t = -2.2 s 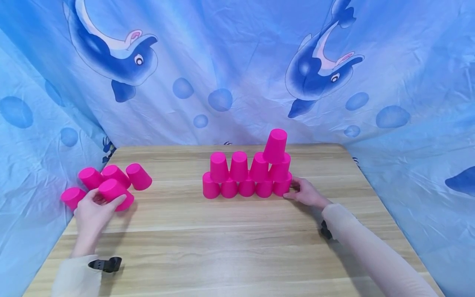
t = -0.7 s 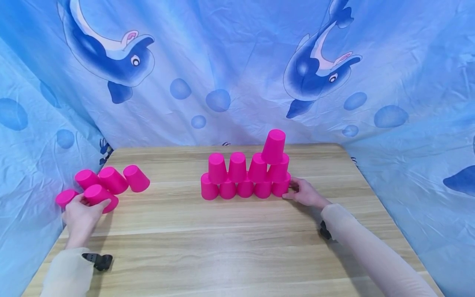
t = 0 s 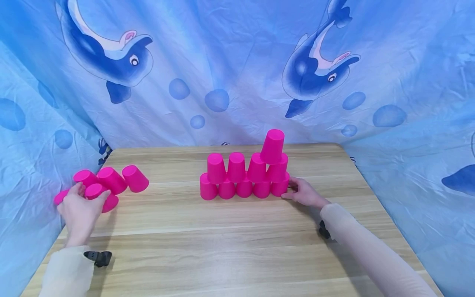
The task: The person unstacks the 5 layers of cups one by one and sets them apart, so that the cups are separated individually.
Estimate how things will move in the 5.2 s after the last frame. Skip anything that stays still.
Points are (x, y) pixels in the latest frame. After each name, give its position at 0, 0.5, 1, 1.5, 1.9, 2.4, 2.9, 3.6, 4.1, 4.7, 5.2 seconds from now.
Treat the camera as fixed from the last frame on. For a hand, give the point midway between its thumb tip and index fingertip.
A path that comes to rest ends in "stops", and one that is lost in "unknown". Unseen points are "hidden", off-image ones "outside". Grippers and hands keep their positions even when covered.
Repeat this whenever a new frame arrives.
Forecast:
pink plastic cup: (272, 147) (272, 147) (272, 147) (272, 147) (273, 145) (260, 138) (204, 145) (160, 174) (139, 194) (126, 198) (123, 197)
left hand: (87, 188) (95, 164) (206, 145) (261, 144) (274, 141) (257, 133) (197, 139) (151, 170) (129, 189) (116, 195) (110, 193)

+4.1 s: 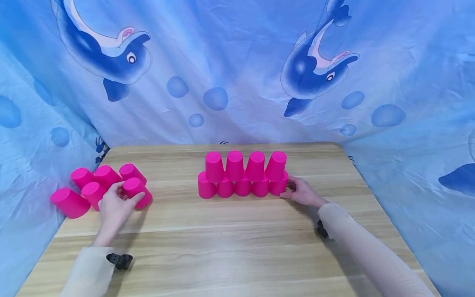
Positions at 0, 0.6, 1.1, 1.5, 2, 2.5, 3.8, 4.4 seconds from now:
pink plastic cup: (137, 193) (124, 197) (121, 196) stops
pink plastic cup: (215, 167) (215, 167) (215, 167) (215, 167) (215, 167) (215, 167) (204, 166) (185, 169)
left hand: (127, 188) (114, 193) (108, 192) (106, 179) (169, 172) (205, 165) (200, 163) (181, 166)

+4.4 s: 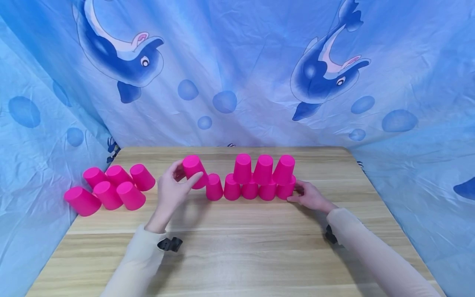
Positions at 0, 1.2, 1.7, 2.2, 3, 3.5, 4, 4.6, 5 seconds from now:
pink plastic cup: (195, 171) (118, 191) (85, 208) (79, 217) (75, 221) stops
left hand: (190, 167) (108, 186) (72, 198) (67, 209) (65, 213) (53, 204) (120, 173) (215, 165) (238, 163)

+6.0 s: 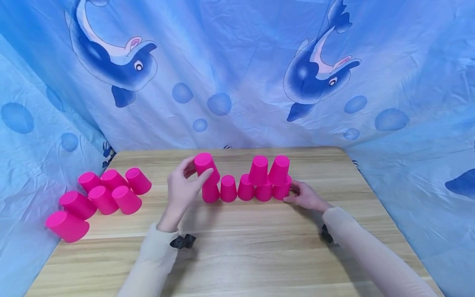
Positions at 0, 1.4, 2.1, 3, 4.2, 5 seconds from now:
pink plastic cup: (207, 169) (128, 204) (106, 217) (94, 219) (88, 217) (88, 217)
left hand: (201, 164) (116, 200) (92, 213) (78, 216) (189, 175) (259, 164)

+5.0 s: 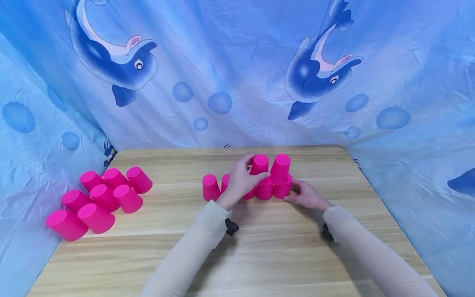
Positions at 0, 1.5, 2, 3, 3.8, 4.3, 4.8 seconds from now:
pink plastic cup: (260, 168) (221, 175) (186, 188) (129, 215) (120, 217) stops
left hand: (259, 163) (218, 170) (179, 183) (117, 210) (107, 213) (102, 207) (145, 184)

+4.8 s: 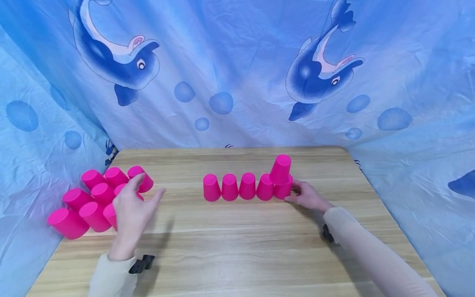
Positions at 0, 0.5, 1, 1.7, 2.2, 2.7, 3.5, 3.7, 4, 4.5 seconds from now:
pink plastic cup: (281, 169) (281, 169) (281, 169) (281, 168) (246, 158) (196, 153) (167, 176) (165, 178) stops
left hand: (147, 183) (221, 174) (266, 169) (280, 163) (244, 150) (191, 145) (158, 170) (156, 172) (154, 173) (161, 163)

